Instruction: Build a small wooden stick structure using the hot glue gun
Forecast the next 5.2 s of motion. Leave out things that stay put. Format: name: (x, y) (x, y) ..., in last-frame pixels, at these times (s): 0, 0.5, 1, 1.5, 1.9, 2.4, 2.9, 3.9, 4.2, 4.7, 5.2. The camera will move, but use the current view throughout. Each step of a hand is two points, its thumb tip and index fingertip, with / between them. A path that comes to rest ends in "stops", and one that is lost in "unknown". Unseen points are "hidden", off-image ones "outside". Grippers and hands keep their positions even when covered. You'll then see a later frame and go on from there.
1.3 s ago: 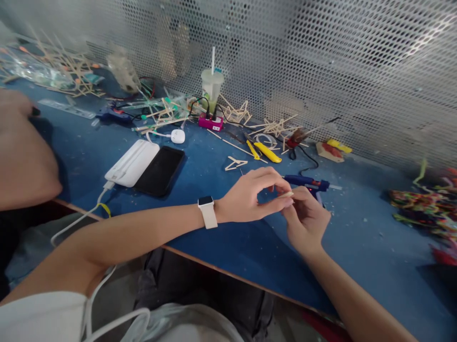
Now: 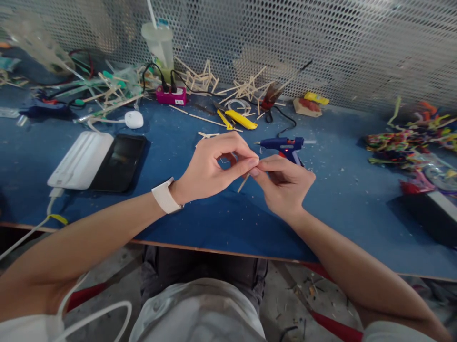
blue hot glue gun: (283, 144) (283, 144) (283, 144) (283, 144) (283, 144) (290, 139) (300, 153) (298, 163) stops
left hand: (267, 170)/(256, 167) (266, 167)/(256, 164) (267, 161)/(251, 160) (244, 152)/(241, 159) (257, 171)/(247, 174) (248, 160)/(244, 167) (260, 165)/(246, 172) (257, 159)/(244, 171) stops
right hand: (244, 172)/(249, 172) (245, 169)/(252, 166) (254, 166)/(251, 160) (311, 125)/(304, 117) (302, 150)/(305, 125) (275, 147)/(271, 154) (282, 157)/(272, 161) (273, 173)/(284, 174) stops

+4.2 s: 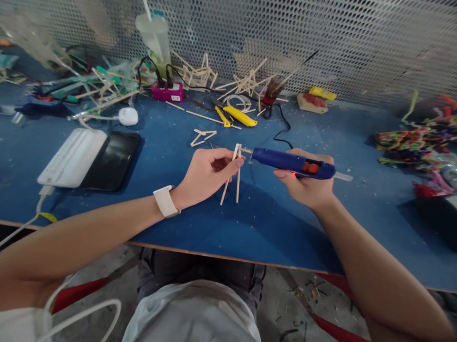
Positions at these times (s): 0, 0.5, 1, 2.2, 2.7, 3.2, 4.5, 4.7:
right hand: (266, 173)/(278, 173) (266, 174)/(282, 173) (266, 172)/(282, 173) (269, 173)/(284, 174) (270, 171)/(287, 173) (271, 172)/(287, 173) (269, 170)/(284, 170) (271, 164)/(279, 163)

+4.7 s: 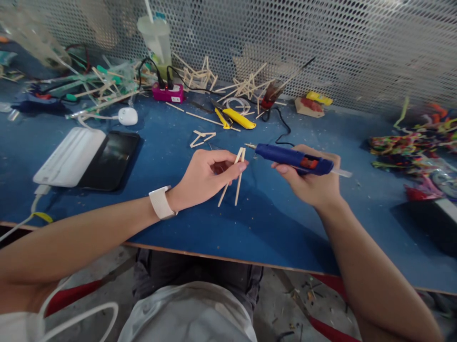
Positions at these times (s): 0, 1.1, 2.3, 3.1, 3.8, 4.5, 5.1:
V-shaped pair of wooden sticks: (234, 176) (243, 190) (237, 180) (236, 180) (232, 161) (240, 161) (242, 162)
blue hot glue gun: (295, 159) (289, 144) stops
left hand: (257, 166)/(242, 178) (264, 182)/(255, 188) (258, 169)/(242, 180) (255, 165)/(238, 181) (243, 144)/(236, 159) (242, 149)/(241, 151) (240, 142)/(241, 143)
right hand: (270, 167)/(278, 166) (231, 138)/(228, 135) (232, 145)/(230, 138) (243, 147)/(243, 145) (229, 160)/(230, 165) (239, 154)/(240, 154) (240, 154)/(243, 157)

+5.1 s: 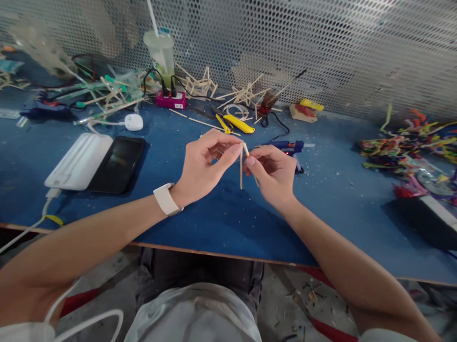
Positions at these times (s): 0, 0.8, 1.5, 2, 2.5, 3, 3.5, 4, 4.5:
V-shaped pair of wooden sticks: (246, 164) (245, 165) (245, 166) (243, 169) (241, 173) (241, 172) (241, 172) (240, 170) (240, 169)
left hand: (245, 145)/(245, 146) (243, 144)/(242, 150) (244, 143)/(242, 150) (247, 147)/(244, 155) (252, 153)/(246, 159) (250, 153)/(247, 158) (254, 154)/(245, 158) (242, 144)/(240, 156) (246, 146)/(239, 155)
right hand: (244, 157)/(245, 159) (243, 157)/(245, 160) (244, 157)/(245, 161) (235, 165)/(241, 162) (235, 168)/(242, 165) (236, 167)/(241, 164) (237, 168)/(241, 164) (240, 163)/(243, 161) (240, 160)/(244, 161)

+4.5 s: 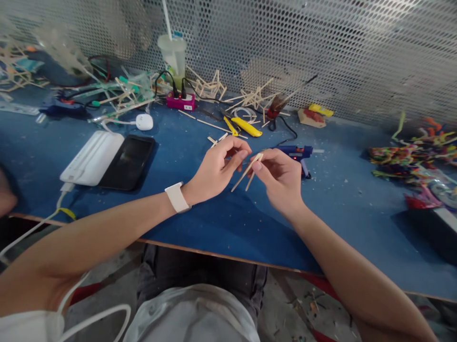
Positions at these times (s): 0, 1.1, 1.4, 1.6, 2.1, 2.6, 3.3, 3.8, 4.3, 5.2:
V-shaped pair of wooden sticks: (248, 171) (251, 171) (250, 171) (248, 170) (246, 170) (247, 172) (270, 158) (266, 159) (262, 161) (253, 169)
left hand: (257, 149)/(248, 157) (248, 146)/(253, 152) (241, 138)/(238, 141) (244, 137)/(244, 145) (249, 149)/(250, 151) (254, 154)/(258, 156) (236, 173)/(238, 179) (236, 188)/(231, 189) (189, 208)/(185, 210) (269, 157)/(261, 148)
right hand: (250, 162)/(253, 163) (248, 166)/(251, 164) (249, 164)/(251, 163) (250, 163)/(252, 161) (248, 167)/(249, 163) (243, 171)/(248, 164) (275, 148)/(272, 151) (271, 148)/(266, 149) (264, 149)/(262, 149) (257, 159)/(257, 157)

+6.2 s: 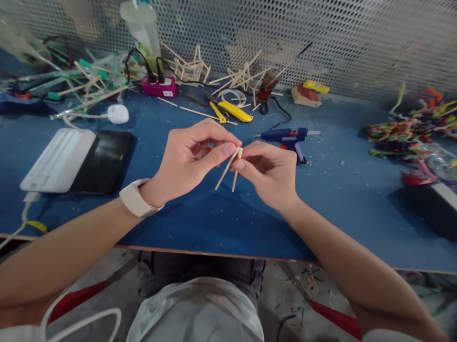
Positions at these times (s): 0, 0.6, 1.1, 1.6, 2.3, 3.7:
V-shaped pair of wooden sticks: (231, 168) (231, 169) (231, 169) (230, 175) stops
left hand: (238, 147)/(241, 150) (241, 150)/(240, 154) (242, 148)/(239, 154) (248, 159)/(239, 155) (252, 159)/(239, 160) (257, 165)/(243, 165)
right hand: (225, 171)/(231, 159) (226, 171)/(232, 160) (227, 170)/(231, 161) (225, 171)/(230, 163) (225, 173)/(231, 165) (229, 175)/(235, 170)

